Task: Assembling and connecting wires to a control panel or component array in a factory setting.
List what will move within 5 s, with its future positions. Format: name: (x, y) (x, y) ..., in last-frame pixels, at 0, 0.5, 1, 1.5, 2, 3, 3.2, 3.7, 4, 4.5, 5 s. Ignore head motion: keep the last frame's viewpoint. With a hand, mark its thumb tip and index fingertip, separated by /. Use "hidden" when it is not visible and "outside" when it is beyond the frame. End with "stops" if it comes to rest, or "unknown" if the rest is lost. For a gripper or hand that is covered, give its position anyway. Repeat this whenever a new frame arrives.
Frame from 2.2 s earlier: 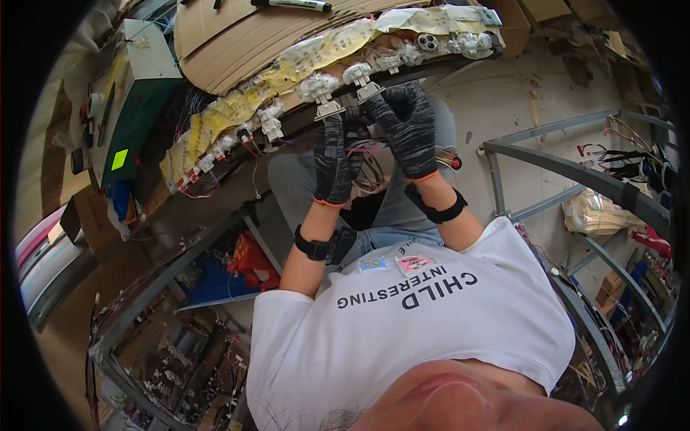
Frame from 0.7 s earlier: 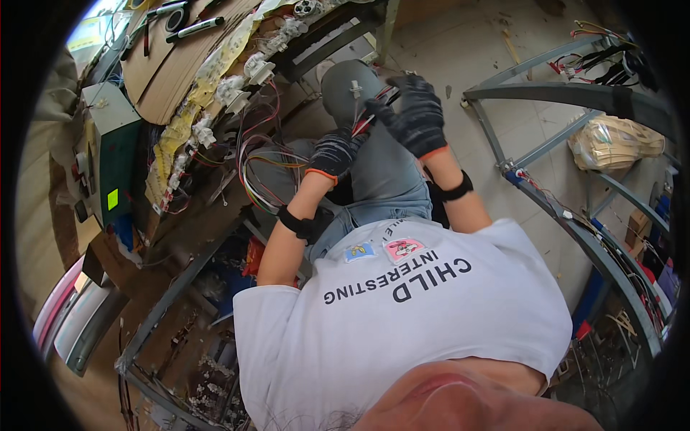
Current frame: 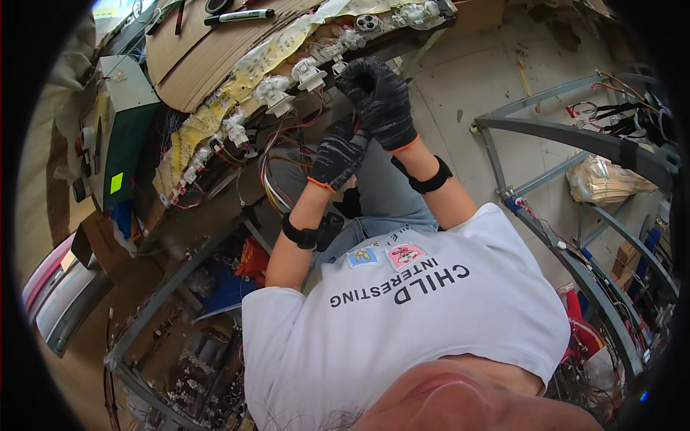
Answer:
multicolored wire harness with white connectors: (318, 153) (328, 133) (364, 154) (394, 163) (407, 151) (397, 116) (398, 112) (393, 116) (386, 113) stops
left hand: (363, 136)/(364, 123) (354, 126)/(358, 108) (435, 127)/(425, 94) (419, 163)/(424, 150) (419, 147)/(420, 144) (404, 133)/(409, 133) (407, 129)/(415, 131) (410, 121)/(416, 123) (402, 120)/(402, 113) (391, 117)/(396, 102) (394, 115)/(402, 106)
right hand: (344, 86)/(350, 73) (365, 94)/(375, 85) (373, 147)/(371, 122) (405, 173)/(399, 166) (470, 104)/(435, 98) (461, 34)/(460, 30) (453, 29)/(454, 27) (440, 57)/(441, 48) (431, 52)/(420, 50) (432, 38)/(419, 45) (430, 40)/(420, 48)

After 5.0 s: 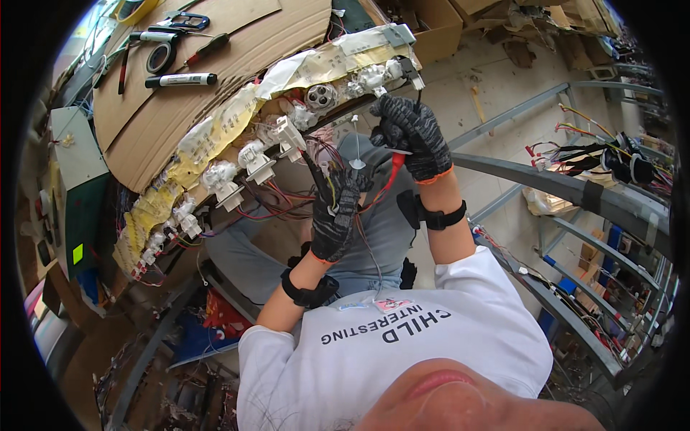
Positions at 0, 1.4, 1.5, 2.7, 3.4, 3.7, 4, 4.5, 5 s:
multicolored wire harness with white connectors: (341, 185) (330, 191) (328, 197) (316, 174) (324, 175) (320, 168) (312, 175) (309, 172) (302, 164)
left hand: (349, 190)/(358, 177) (323, 193)/(321, 187) (319, 208)/(315, 197) (326, 187)/(327, 178) (376, 187)/(361, 158) (380, 190)/(364, 155) (379, 195)/(370, 165) (204, 272)/(197, 263) (182, 237)/(180, 235)
right hand: (390, 105)/(378, 114) (367, 103)/(362, 97) (367, 102)/(363, 97) (322, 134)/(320, 137) (352, 97)/(347, 81) (350, 104)/(344, 82) (337, 105)/(327, 79) (353, 77)/(338, 54) (367, 76)/(351, 50)

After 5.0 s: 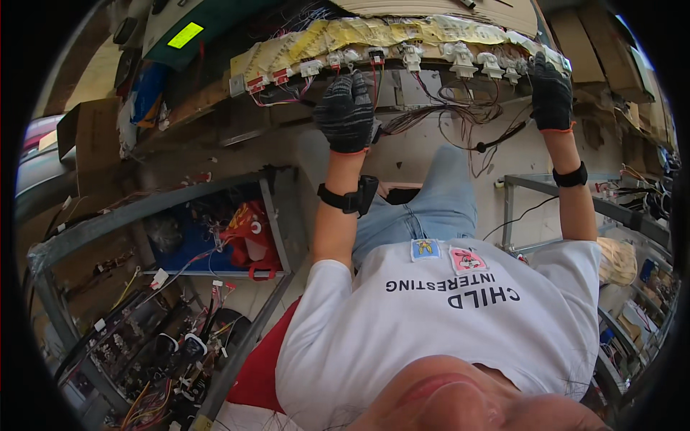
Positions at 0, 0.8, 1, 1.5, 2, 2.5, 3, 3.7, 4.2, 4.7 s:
multicolored wire harness with white connectors: (451, 110) (439, 110) (440, 109) (447, 116) (412, 92) (412, 92) (412, 92) (412, 92) (443, 118) (394, 151)
white marker with black cap: outside outside outside outside outside (470, 76) (408, 36) (395, 14) stops
left hand: (358, 79)/(352, 78) (296, 104)/(300, 115) (275, 108)/(288, 117) (276, 92)/(271, 89) outside (408, 155)/(407, 146) (377, 129)/(374, 117) (337, 19)/(330, 3) (379, 144)/(370, 122) (321, 237)/(322, 232)
right hand: (544, 73)/(542, 54) (543, 72)/(540, 54) (542, 70)/(541, 54) (540, 73)/(541, 53) (502, 177)/(507, 151) (434, 70)/(439, 75) (380, 44)/(396, 46) (393, 98)/(387, 100) (356, 131)/(344, 109) (525, 47)/(531, 37)

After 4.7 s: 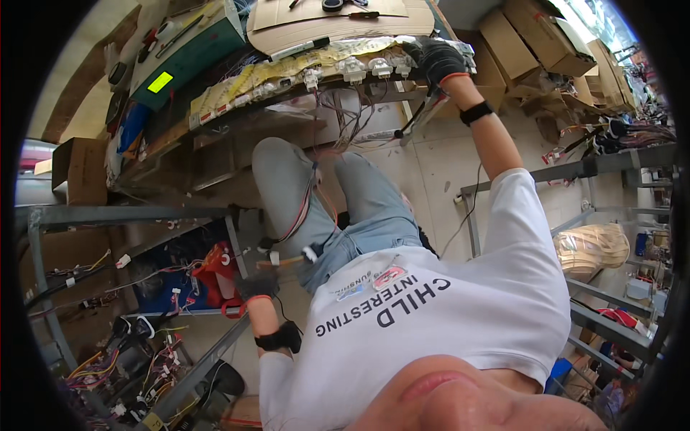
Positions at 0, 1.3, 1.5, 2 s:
multicolored wire harness with white connectors: (323, 167) (367, 218) (348, 204) (364, 211)
left hand: (268, 252)/(270, 249) (333, 233)/(328, 229) (283, 218)/(282, 217) (305, 223)/(303, 223)
right hand: (416, 44)/(422, 34) (475, 87)/(480, 82) (464, 88)/(473, 95) (465, 161)/(473, 149)

